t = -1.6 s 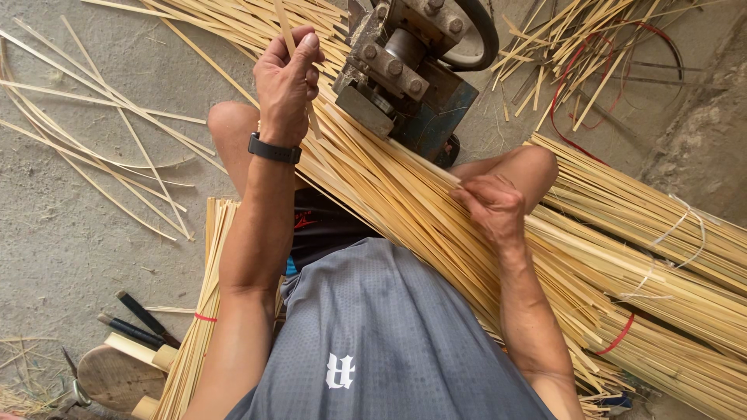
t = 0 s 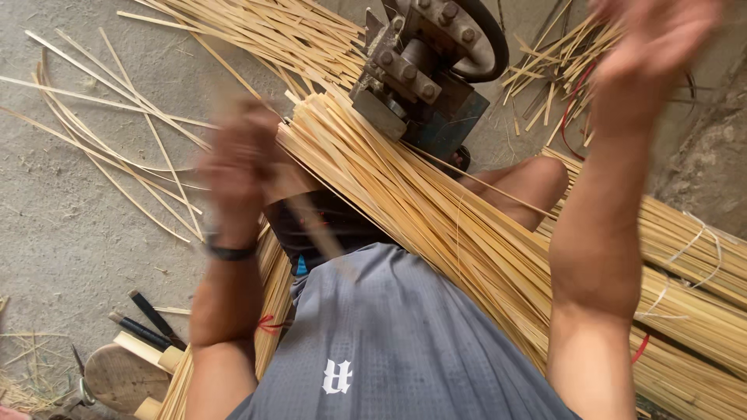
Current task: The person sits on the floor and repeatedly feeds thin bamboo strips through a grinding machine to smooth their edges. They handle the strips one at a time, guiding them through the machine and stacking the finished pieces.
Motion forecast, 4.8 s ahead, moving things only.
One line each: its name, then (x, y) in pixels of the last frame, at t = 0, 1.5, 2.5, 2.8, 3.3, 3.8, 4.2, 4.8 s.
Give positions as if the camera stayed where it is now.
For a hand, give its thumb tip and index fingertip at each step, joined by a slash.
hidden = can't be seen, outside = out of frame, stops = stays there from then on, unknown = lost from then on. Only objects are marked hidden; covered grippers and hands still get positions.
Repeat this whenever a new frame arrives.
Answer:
small bunch of bamboo strips: hidden (464, 125) (317, 39) (288, 47) (300, 32) (328, 30) (297, 31) (294, 50)
thin bamboo strip: hidden hidden hidden (564, 208) (517, 166) (374, 48) hidden hidden
thin bamboo strip: hidden hidden hidden hidden hidden hidden (497, 208) (560, 198)
left hand: (242, 126)/(263, 111) (339, 48)/(322, 29) (291, 13)/(306, 22) (271, 17)/(287, 20) (326, 30)/(330, 35) (337, 10)/(350, 18) outside/(313, 8) (280, 11)/(295, 15)
right hand: (569, 8)/(563, 8) (516, 174)/(523, 171) (489, 194)/(493, 192) (565, 205)/(571, 211) (526, 169)/(533, 171) (470, 186)/(473, 179) (489, 203)/(493, 198) (548, 189)/(549, 190)

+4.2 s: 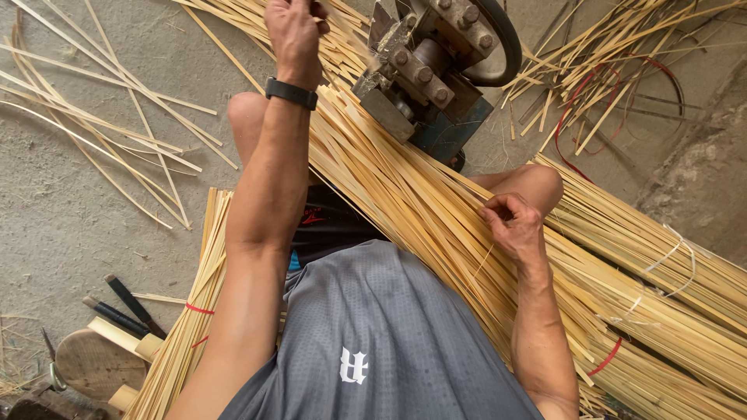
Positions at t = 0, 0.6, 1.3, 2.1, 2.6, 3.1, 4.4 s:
small bunch of bamboo strips: (301, 18) (298, 37) (335, 23) (292, 29) (280, 24) (285, 20) (286, 17)
thin bamboo strip: (490, 213) (551, 208) (379, 41) hidden hidden hidden hidden
thin bamboo strip: hidden hidden hidden (545, 212) (546, 199) (504, 169) hidden
thin bamboo strip: hidden hidden hidden hidden (534, 202) (513, 194) (529, 182)
left hand: outside outside/(301, 1) (348, 1)/(357, 16) outside (280, 4)/(295, 8) (309, 15)/(315, 35) (309, 16)/(316, 32)
right hand: (484, 208)/(487, 204) (541, 198)/(541, 199) (488, 179)/(490, 178) (546, 211)/(550, 208) (554, 202)/(559, 200) (521, 188)/(528, 187) (535, 184)/(541, 184)

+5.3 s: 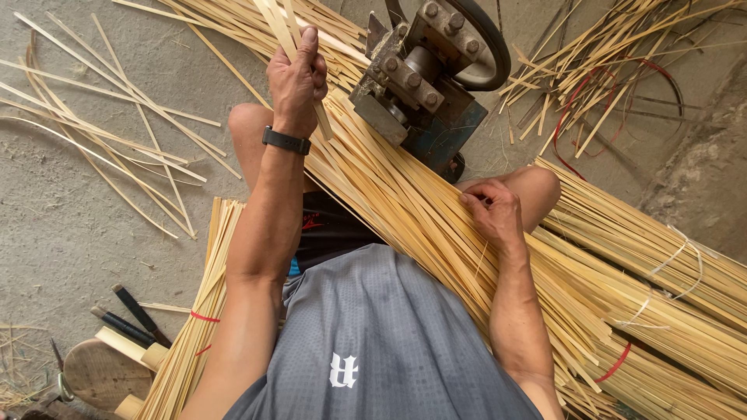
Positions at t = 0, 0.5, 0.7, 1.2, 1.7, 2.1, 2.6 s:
small bunch of bamboo strips: (286, 33) (284, 34) (286, 33) (318, 28) (330, 25) (287, 31) (309, 25)
thin bamboo strip: (473, 201) (541, 235) (573, 222) (478, 152) (358, 37) hidden hidden
thin bamboo strip: hidden hidden hidden hidden (479, 196) (566, 211) (474, 147)
left hand: (309, 33)/(314, 45) (307, 34)/(313, 37) (312, 32)/(317, 48) (352, 27)/(344, 29) (346, 13)/(352, 21) outside/(296, 11) (341, 26)/(341, 27)
right hand: (465, 196)/(466, 194) (550, 244)/(547, 238) (576, 230)/(582, 226) (505, 178)/(508, 174) (470, 194)/(470, 192) (568, 209)/(573, 208) (491, 162)/(499, 160)

